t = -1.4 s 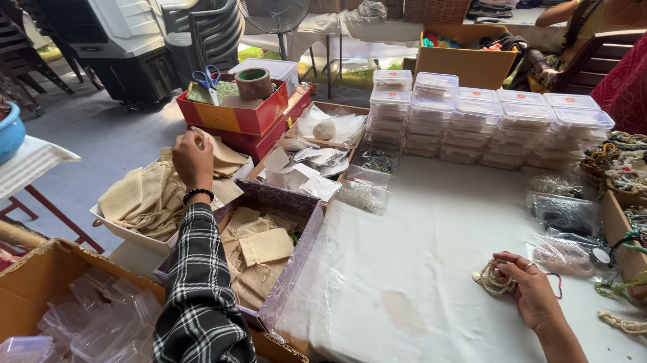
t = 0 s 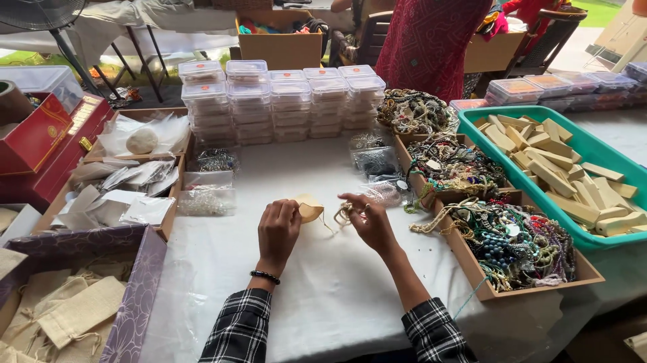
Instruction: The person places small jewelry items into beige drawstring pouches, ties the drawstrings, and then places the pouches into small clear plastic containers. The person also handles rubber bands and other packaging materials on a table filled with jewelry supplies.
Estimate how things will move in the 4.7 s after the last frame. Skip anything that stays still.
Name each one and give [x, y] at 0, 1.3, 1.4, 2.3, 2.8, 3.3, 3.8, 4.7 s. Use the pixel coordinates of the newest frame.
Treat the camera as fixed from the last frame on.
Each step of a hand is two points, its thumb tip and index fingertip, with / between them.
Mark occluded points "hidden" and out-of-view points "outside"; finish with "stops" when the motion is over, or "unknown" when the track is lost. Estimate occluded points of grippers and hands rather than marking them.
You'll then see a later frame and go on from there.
cream bead necklace: [345, 214] [329, 187] [317, 181] hidden hidden hidden hidden hidden
beige drawstring pouch: [306, 210] [314, 214] [314, 215] [302, 212] [304, 231] [310, 233] [317, 243] [314, 243]
left hand: [296, 210]/[294, 207] [332, 234]/[301, 190] [332, 233]/[302, 190] [326, 223]/[289, 187] [287, 221]/[300, 184] [293, 212]/[315, 204] [299, 212]/[321, 210] [292, 207]/[319, 211]
right hand: [352, 210]/[344, 192] [334, 173]/[319, 130] [322, 169]/[306, 126] [305, 201]/[294, 168] [323, 228]/[315, 202] [329, 210]/[325, 198] [318, 222]/[315, 214] [312, 223]/[310, 217]

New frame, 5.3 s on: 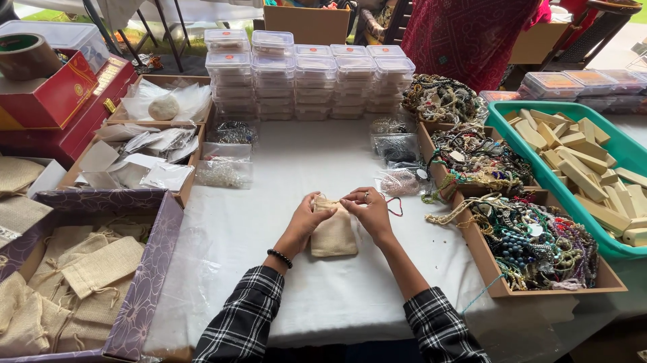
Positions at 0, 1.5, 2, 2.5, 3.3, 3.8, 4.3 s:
left hand: [336, 207]/[332, 198] [326, 214]/[322, 211] [323, 214]/[321, 212] [319, 209]/[316, 209] [317, 216]/[314, 211] [314, 218]/[322, 206] [316, 223]/[318, 216]
right hand: [342, 200]/[349, 193] [330, 210]/[329, 204] [340, 198]/[337, 192] [335, 209]/[334, 205] [339, 217]/[339, 207] [341, 223]/[339, 219] [342, 225]/[341, 220]

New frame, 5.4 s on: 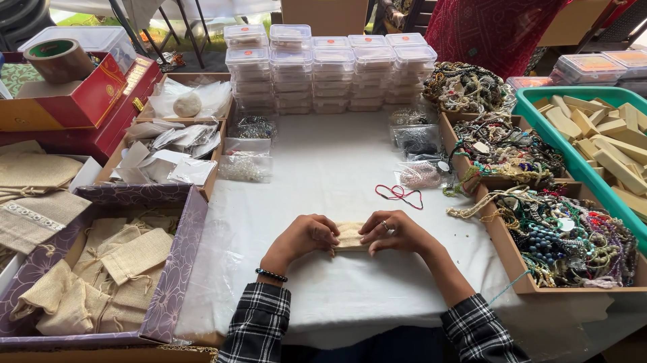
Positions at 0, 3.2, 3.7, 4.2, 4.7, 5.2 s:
beige drawstring pouch: [350, 237] [358, 240] [357, 240] [373, 207] [367, 203] [372, 195]
small clear plastic container: hidden hidden hidden [102, 202] [359, 184] [383, 196]
left hand: [333, 244]/[336, 243] [70, 211]/[69, 187] unknown
right hand: [371, 247]/[362, 242] [371, 250]/[370, 232] [369, 250]/[370, 233] [380, 221]/[382, 201] [374, 218]/[368, 202] [382, 205]/[383, 198]

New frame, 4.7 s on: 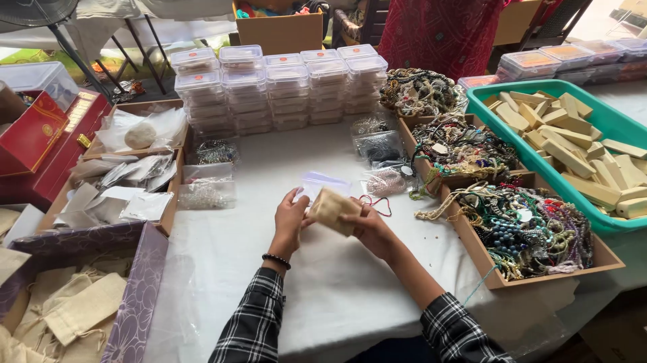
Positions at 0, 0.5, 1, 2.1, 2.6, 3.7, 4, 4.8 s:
beige drawstring pouch: [335, 211] [339, 203] [338, 217] [344, 225] [342, 223] stops
small clear plastic container: [321, 194] [346, 203] [344, 209] [344, 209] [344, 209] [330, 219] stops
left hand: [307, 199]/[298, 187] [323, 220]/[321, 211] [311, 239]/[333, 212] [318, 238]/[337, 214] [318, 236]/[323, 199] [321, 230]/[313, 192] [319, 234]/[320, 209] [318, 230]/[320, 213]
right hand: [342, 225]/[336, 210] [349, 212]/[349, 204] [346, 226]/[336, 222] [373, 254]/[350, 231] [385, 238]/[367, 202] [343, 243]/[340, 225] [344, 250]/[341, 228] [347, 247]/[343, 230]

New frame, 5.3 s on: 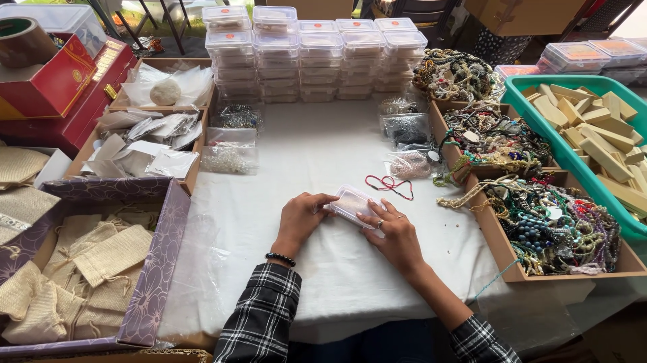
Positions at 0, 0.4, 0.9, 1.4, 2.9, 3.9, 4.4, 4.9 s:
beige drawstring pouch: [356, 210] [353, 208] [353, 208] [349, 198] hidden hidden hidden hidden
small clear plastic container: [357, 209] [354, 207] [354, 207] [350, 197] [317, 14] [326, 21] stops
thin red string necklace: [389, 187] [389, 187] [389, 187] [389, 187] [389, 187] [385, 181] [336, 202] [344, 199]
left hand: [332, 212]/[336, 197] [332, 211]/[336, 198] [332, 211]/[335, 198] [330, 197]/[328, 185] [309, 26]/[302, 7] [355, 163]/[362, 162] [328, 186]/[335, 175] [296, 169]/[317, 160]
right hand: [363, 233]/[359, 216] [364, 232]/[359, 216] [363, 232]/[359, 216] [358, 221]/[352, 201] [301, 179]/[302, 172] [310, 218]/[308, 208] [339, 203]/[337, 190] [352, 194]/[346, 192]

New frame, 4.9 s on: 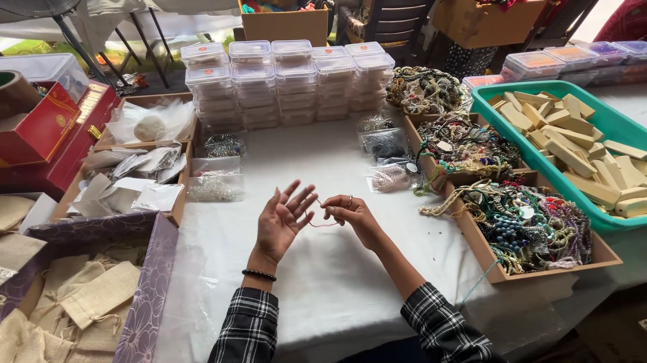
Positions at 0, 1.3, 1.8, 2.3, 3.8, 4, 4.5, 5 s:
thin red string necklace: [321, 214] [315, 201] [323, 215] [324, 216] [321, 211] [320, 210] [320, 215] [327, 203]
beige drawstring pouch: [101, 293] [101, 293] [101, 293] [101, 293] [101, 293] [104, 291] [233, 168] [317, 196]
left hand: [273, 189]/[294, 180] [284, 193]/[295, 177] [324, 220]/[313, 189] [320, 221]/[308, 192] [67, 315]/[87, 300] [70, 290]/[78, 293] [225, 153]/[219, 152] [315, 201]/[310, 206]

